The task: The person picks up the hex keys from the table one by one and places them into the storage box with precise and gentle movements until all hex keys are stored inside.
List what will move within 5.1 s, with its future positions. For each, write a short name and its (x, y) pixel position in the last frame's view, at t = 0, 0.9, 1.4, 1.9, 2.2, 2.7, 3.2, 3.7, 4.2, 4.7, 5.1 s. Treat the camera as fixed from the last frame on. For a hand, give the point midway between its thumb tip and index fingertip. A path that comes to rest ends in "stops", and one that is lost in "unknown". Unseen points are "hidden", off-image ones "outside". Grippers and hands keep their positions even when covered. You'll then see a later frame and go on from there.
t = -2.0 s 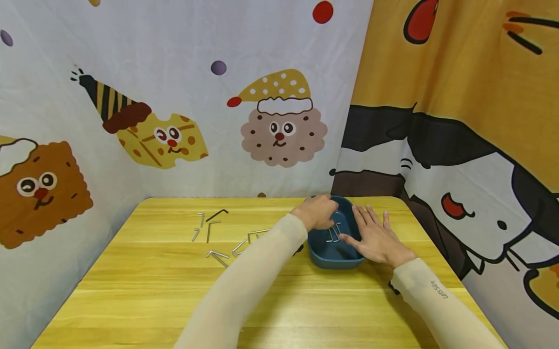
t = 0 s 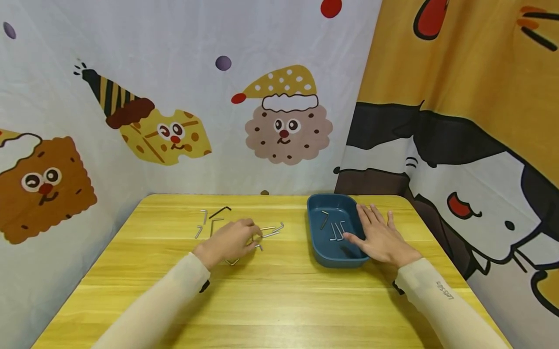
long silver hex key: (259, 246) hidden hidden (250, 255) hidden hidden hidden (254, 252) (254, 252) (259, 246) (266, 243)
left hand: (261, 242) (261, 247) (257, 254) (254, 254) (256, 255) (257, 255) (260, 258) (258, 257) (258, 258) (261, 254) (266, 247)

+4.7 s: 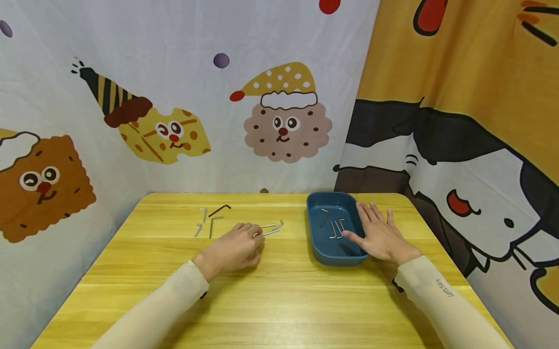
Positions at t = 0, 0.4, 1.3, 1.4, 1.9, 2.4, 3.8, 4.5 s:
long silver hex key: (258, 244) (265, 241) (284, 234) (287, 233) (306, 227) (316, 224) (340, 236) (337, 241)
left hand: (260, 252) (265, 245) (290, 233) (295, 231) (313, 227) (325, 223) (348, 236) (324, 228)

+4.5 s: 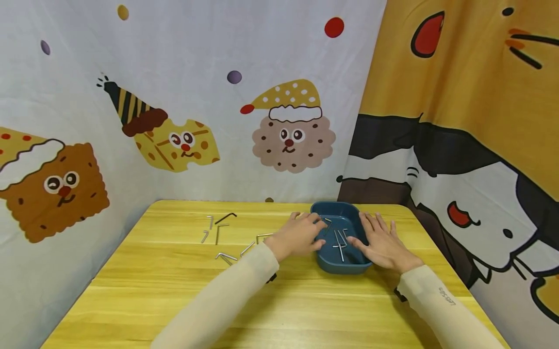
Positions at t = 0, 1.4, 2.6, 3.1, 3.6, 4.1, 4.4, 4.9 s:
left hand: (328, 235) (243, 243) (235, 263) (242, 261) (243, 264) (243, 264) (244, 264) (249, 262)

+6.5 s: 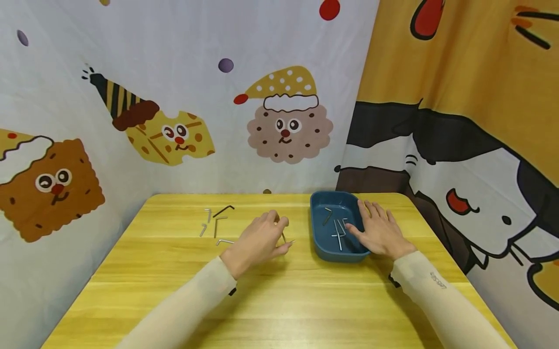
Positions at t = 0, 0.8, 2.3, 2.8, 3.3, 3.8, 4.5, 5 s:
dark steel hex key: (284, 238) (301, 228) hidden (326, 238) stops
left hand: (290, 236) (307, 225) (337, 227) (336, 228) (324, 222) (293, 222) (255, 242) (245, 246)

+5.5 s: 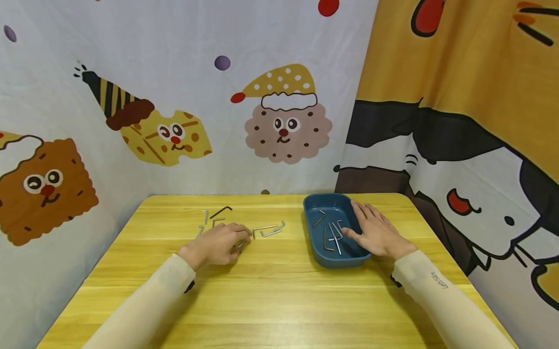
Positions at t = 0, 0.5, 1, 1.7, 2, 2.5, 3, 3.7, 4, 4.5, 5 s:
silver hex key: (241, 243) (240, 246) (241, 249) (242, 249) (243, 249) (243, 249) (244, 248) (251, 242) (256, 240) (266, 234) (279, 228)
left hand: (244, 248) (246, 248) (245, 249) (246, 250) (246, 251) (247, 251) (248, 252) (257, 244) (261, 241) (271, 236) (285, 230)

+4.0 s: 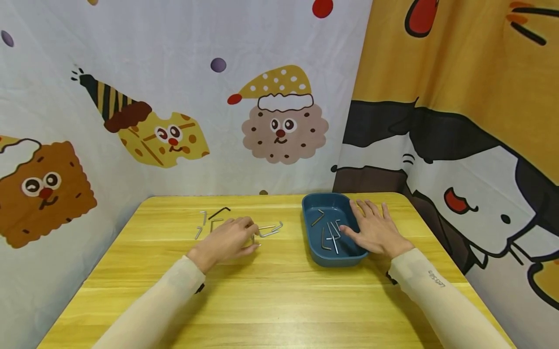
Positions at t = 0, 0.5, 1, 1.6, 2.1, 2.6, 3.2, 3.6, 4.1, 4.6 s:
silver hex key: (253, 240) (263, 235) (276, 229) (299, 225) (311, 226) (316, 227) (318, 223) (315, 232) stops
left hand: (259, 242) (269, 236) (282, 231) (303, 225) (317, 228) (323, 228) (327, 224) (328, 222) (320, 220) (296, 217)

